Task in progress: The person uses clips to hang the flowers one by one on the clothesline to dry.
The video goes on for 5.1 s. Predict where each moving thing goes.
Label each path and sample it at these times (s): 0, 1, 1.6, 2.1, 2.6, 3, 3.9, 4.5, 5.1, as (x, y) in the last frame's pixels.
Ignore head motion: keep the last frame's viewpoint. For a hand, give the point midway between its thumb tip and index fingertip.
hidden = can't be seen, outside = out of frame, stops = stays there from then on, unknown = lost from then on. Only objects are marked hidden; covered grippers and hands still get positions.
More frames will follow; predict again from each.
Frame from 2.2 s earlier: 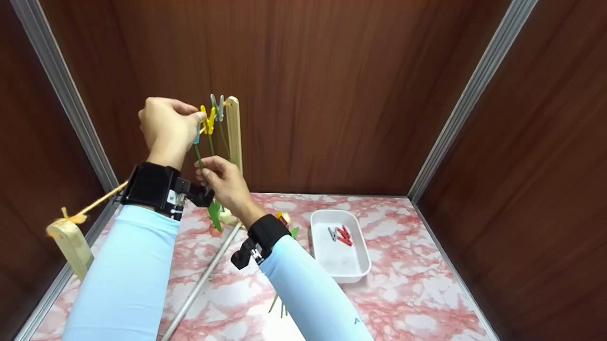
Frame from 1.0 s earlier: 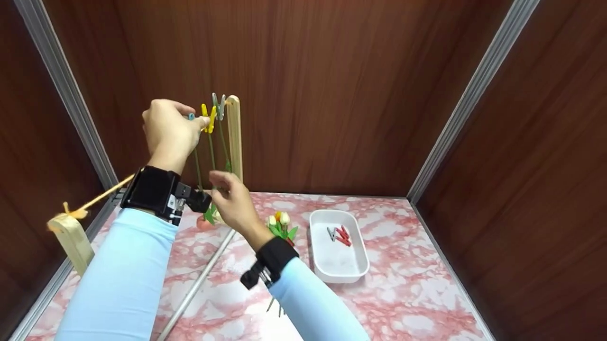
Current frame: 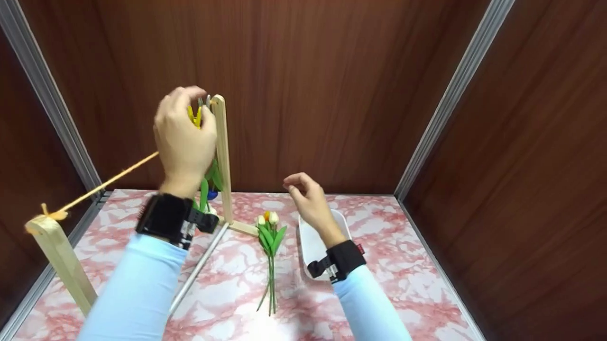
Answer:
gray clothespin: (320, 231) (320, 231) (320, 231) hidden hidden hidden (291, 225) (272, 229) (267, 229)
left hand: (209, 98) (260, 242) (255, 258) (256, 257) (259, 260) (256, 254) (274, 228) stops
right hand: (292, 182) (317, 230) (319, 242) (321, 243) (325, 243) (326, 236) (295, 227) (279, 235) (274, 234)

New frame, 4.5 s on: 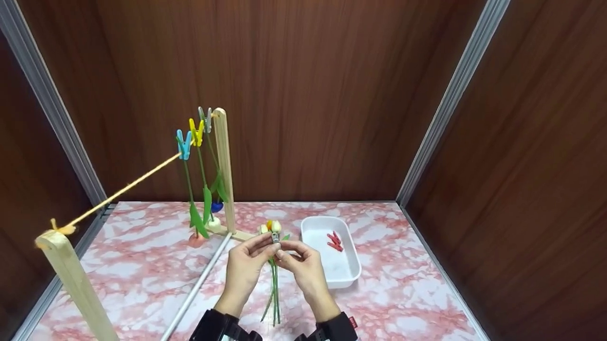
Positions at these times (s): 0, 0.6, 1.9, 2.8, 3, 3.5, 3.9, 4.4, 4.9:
gray clothespin: (276, 238) (271, 238) (269, 242) (264, 244) (262, 247) (254, 250) (256, 252) (256, 244) (240, 181)
white tulip: (276, 267) (276, 267) (276, 267) (276, 267) (276, 267) (276, 267) (275, 258) (275, 258) (250, 248)
left hand: (280, 235) (277, 234) (274, 237) (268, 236) (267, 237) (258, 234) (260, 236) (260, 228) (247, 160)
right hand: (282, 244) (278, 243) (274, 247) (271, 247) (269, 248) (284, 263) (283, 273) (284, 262) (258, 212)

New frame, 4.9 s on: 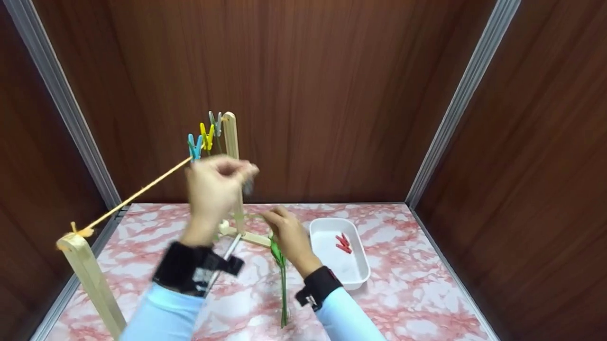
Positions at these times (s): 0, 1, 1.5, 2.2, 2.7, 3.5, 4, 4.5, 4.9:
gray clothespin: (249, 184) (180, 158) (180, 149) (180, 151) (178, 151) (181, 158) (184, 163) stops
white tulip: (259, 250) (196, 224) (197, 225) (194, 222) (191, 219) stops
left hand: (255, 163) (185, 135) (186, 138) (189, 145) (187, 141) (208, 123) (276, 182) (278, 241) (275, 267)
right hand: (267, 214) (191, 197) (191, 195) (190, 195) (196, 200) (237, 192) (321, 202) (342, 243) (341, 254)

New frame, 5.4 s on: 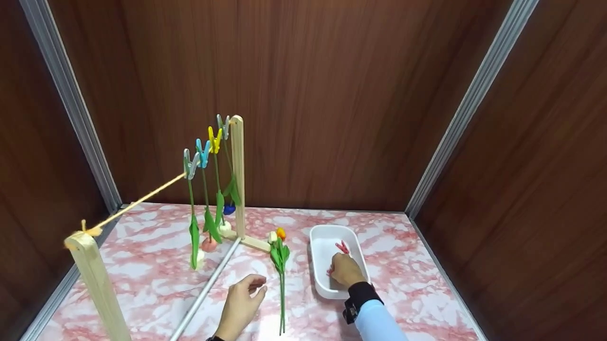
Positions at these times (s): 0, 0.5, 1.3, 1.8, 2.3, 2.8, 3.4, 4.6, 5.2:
red clothespin: (330, 271) (326, 242) (282, 245) (278, 250) (274, 251) (273, 259) (273, 258) (268, 241) (233, 177)
orange tulip: (283, 269) (283, 269) (283, 269) (283, 269) (283, 269) (283, 269) (283, 269) (285, 258) (260, 224)
left hand: (272, 281) (276, 267) (289, 243) (288, 245) (281, 246) (279, 246) (276, 240) (273, 221) (241, 154)
right hand: (337, 266) (328, 238) (288, 249) (285, 256) (280, 258) (278, 259) (284, 247) (286, 264) (250, 217)

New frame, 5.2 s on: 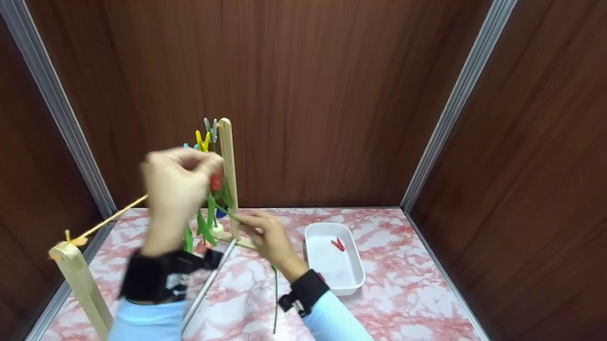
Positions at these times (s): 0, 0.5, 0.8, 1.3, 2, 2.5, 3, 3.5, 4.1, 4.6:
red clothespin: (216, 180) (171, 171) (166, 178) (163, 176) (158, 174) (158, 174) (167, 185) stops
orange tulip: (249, 225) (194, 234) (189, 239) (186, 245) (177, 241) stops
left hand: (227, 156) (171, 140) (167, 149) (168, 160) (171, 166) (171, 164) (192, 150) (259, 197) (269, 230) (276, 247)
right hand: (242, 218) (190, 219) (182, 223) (178, 225) (172, 224) (193, 233) (248, 226) (299, 212) (340, 228) (336, 248)

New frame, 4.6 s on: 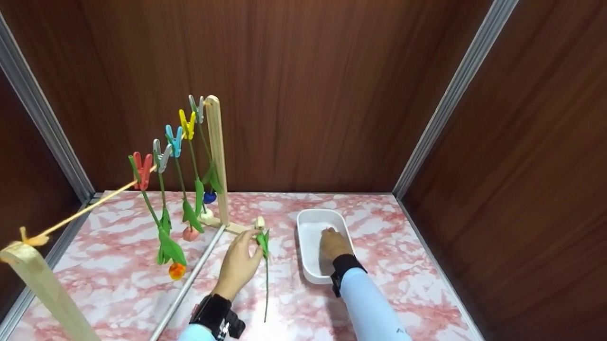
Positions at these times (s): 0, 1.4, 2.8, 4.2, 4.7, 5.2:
red clothespin: hidden (273, 237) (256, 252) (241, 227) (203, 178) (131, 172)
white tulip: (267, 259) (267, 259) (267, 259) hidden (235, 258) (163, 255)
left hand: (267, 234) (279, 231) (260, 233) (249, 207) (210, 153) (135, 138)
right hand: (329, 234) (281, 238) (274, 246) (254, 245) (228, 233) (158, 241)

